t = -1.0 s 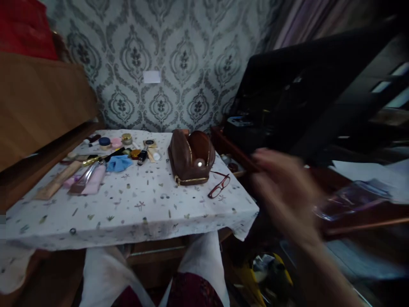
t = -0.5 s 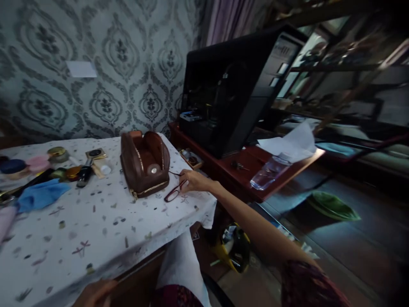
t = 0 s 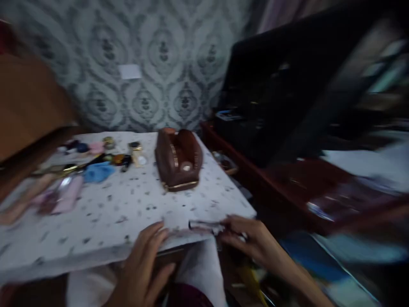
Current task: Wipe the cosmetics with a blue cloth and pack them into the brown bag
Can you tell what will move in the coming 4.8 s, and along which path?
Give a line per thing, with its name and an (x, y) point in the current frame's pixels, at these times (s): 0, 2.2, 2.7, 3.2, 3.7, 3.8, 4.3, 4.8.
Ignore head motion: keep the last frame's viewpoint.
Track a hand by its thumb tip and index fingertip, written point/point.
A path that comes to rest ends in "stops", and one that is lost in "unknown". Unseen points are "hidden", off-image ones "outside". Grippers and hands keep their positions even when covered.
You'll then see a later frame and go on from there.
blue cloth: (98, 172) hidden (73, 190) (69, 170) (68, 159) (67, 157) (64, 161) (59, 158)
left hand: (165, 263)/(167, 235) (93, 179)/(98, 176) (76, 192)/(78, 184) (73, 163)/(76, 162) unknown
right hand: (219, 233)/(221, 239) (138, 221)/(132, 225) (165, 185)/(161, 182) (111, 180)/(106, 182) (115, 181)/(111, 184) stops

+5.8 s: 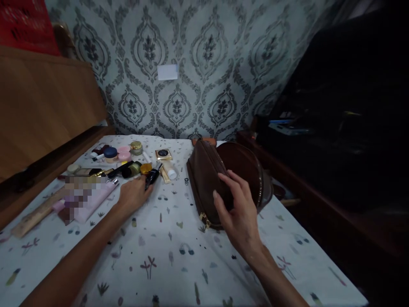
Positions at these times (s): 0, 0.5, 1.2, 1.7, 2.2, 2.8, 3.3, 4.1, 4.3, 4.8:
blue cloth: (110, 188) (126, 204) (125, 206) (171, 173) hidden hidden (168, 170) hidden hidden hidden
brown leather zip bag: (227, 181) (227, 181) (227, 181) (226, 182) (221, 180) (207, 183) stops
black bottle with silver cap: (153, 176) (149, 188) (148, 188) hidden hidden hidden hidden (146, 193) (146, 193) (149, 187)
left hand: (151, 185)/(145, 185) (138, 196)/(139, 188) (140, 196)/(137, 189) (180, 171)/(178, 163) (166, 176)/(165, 175) (168, 170)/(170, 162) (168, 167)/(176, 153) (162, 161)/(157, 151) (156, 160)/(153, 149) (147, 195)/(145, 186)
right hand: (218, 191)/(219, 174) (214, 193)/(215, 175) (223, 229)/(217, 212) (249, 182)/(253, 173) (250, 178)/(248, 173) (228, 189)/(230, 176) (231, 189)/(230, 174) unknown

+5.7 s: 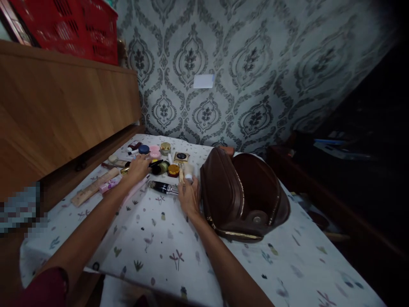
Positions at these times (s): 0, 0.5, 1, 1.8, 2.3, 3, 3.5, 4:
blue cloth: hidden hidden (134, 164) (145, 151) (135, 159) (126, 174) (119, 187) (115, 185)
jar with navy lid: (144, 150) (144, 150) (144, 150) hidden hidden (139, 159) stops
left hand: (150, 167)/(151, 163) (144, 171)/(150, 168) (141, 151)/(142, 147) (150, 153)/(148, 149) (144, 154)/(143, 150) (137, 156)/(142, 151) (128, 187)/(123, 182) (119, 184)/(120, 180)
right hand: (181, 185)/(182, 181) (179, 186)/(181, 182) (179, 186)/(181, 183) (180, 186)/(180, 182) (181, 186)/(180, 183) (181, 187)/(181, 183) (175, 189)/(174, 185) (171, 193)/(171, 186)

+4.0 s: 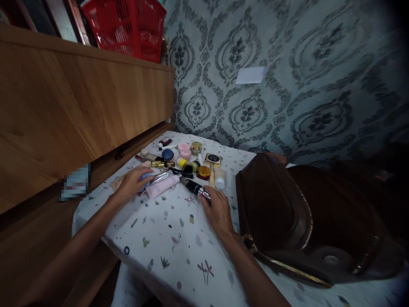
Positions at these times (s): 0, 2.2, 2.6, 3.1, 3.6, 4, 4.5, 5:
blue cloth: (146, 177) (154, 193) (153, 178) (160, 176) (166, 175) hidden hidden hidden
black bottle with silver cap: (195, 188) (199, 189) (202, 187) (200, 186) (202, 188) (202, 188) (200, 187) (204, 187)
left hand: (151, 177)/(151, 173) (164, 189)/(165, 186) (159, 177)/(155, 177) (186, 170)/(187, 169) (191, 185)/(195, 181) (192, 187)/(196, 181) (187, 175)/(194, 171) (192, 170)/(191, 165)
right hand: (200, 196)/(201, 189) (204, 197)/(205, 188) (206, 194)/(206, 191) (206, 196)/(208, 188) (209, 190)/(208, 190) (213, 187)/(210, 189) (211, 191)/(210, 190) (209, 195)/(210, 188)

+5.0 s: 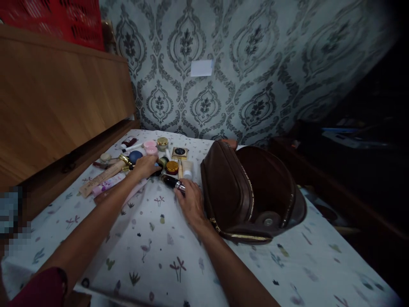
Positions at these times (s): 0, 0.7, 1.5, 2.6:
black bottle with silver cap: (173, 182) (173, 183) (174, 183) (163, 193)
small jar with dull gold lid: hidden hidden (162, 187) (169, 179)
black cosmetic tube: hidden (160, 169) (144, 177) (144, 177)
left hand: (159, 167)/(158, 163) (157, 168)/(160, 159) (163, 195)/(162, 182) (156, 172)/(149, 181)
right hand: (178, 190)/(178, 182) (177, 189)/(178, 182) (176, 191)/(177, 183) (166, 198)/(169, 181)

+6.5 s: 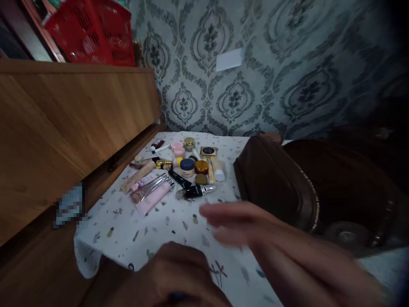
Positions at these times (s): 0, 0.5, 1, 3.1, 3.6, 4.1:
blue cloth: hidden (153, 209) hidden (133, 168) hidden hidden
small dark red bottle: (158, 144) (158, 144) (158, 144) (145, 153) hidden hidden

